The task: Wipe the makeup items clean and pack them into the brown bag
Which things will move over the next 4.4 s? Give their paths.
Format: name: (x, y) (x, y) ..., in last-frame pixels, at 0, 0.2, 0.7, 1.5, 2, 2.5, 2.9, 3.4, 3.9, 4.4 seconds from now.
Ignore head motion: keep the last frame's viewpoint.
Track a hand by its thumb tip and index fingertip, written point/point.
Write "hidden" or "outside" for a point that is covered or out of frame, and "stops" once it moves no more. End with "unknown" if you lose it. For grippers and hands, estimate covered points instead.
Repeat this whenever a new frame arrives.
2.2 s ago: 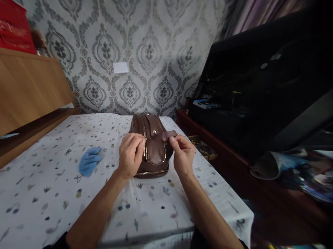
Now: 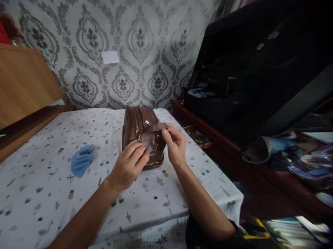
brown leather bag: (144, 136) (144, 135) (144, 136) (143, 137) (142, 136) (141, 137) (141, 136) (134, 138) (134, 137) (136, 139)
left hand: (145, 155)/(150, 154) (145, 152)/(149, 152) (146, 150)/(147, 152) (144, 152)/(149, 150) (146, 153)/(150, 152) (144, 153)/(148, 152) (144, 153)/(148, 152) (145, 154)/(148, 154) (144, 153)/(147, 153) (138, 172)/(145, 162)
right hand: (163, 129)/(161, 135) (163, 129)/(161, 135) (164, 130)/(161, 135) (167, 133)/(165, 142) (164, 137)/(163, 149) (162, 150)/(162, 161) (164, 146)/(160, 153) (137, 133)/(135, 132) (139, 133)/(147, 137) (141, 138)/(145, 141)

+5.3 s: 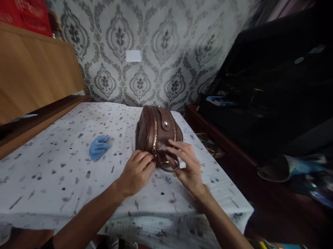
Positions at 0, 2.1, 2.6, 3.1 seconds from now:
brown leather bag: (159, 137) (155, 137) (137, 136) (137, 136)
left hand: (152, 164)/(155, 165) (138, 138)/(138, 136) (127, 149)/(127, 141) outside

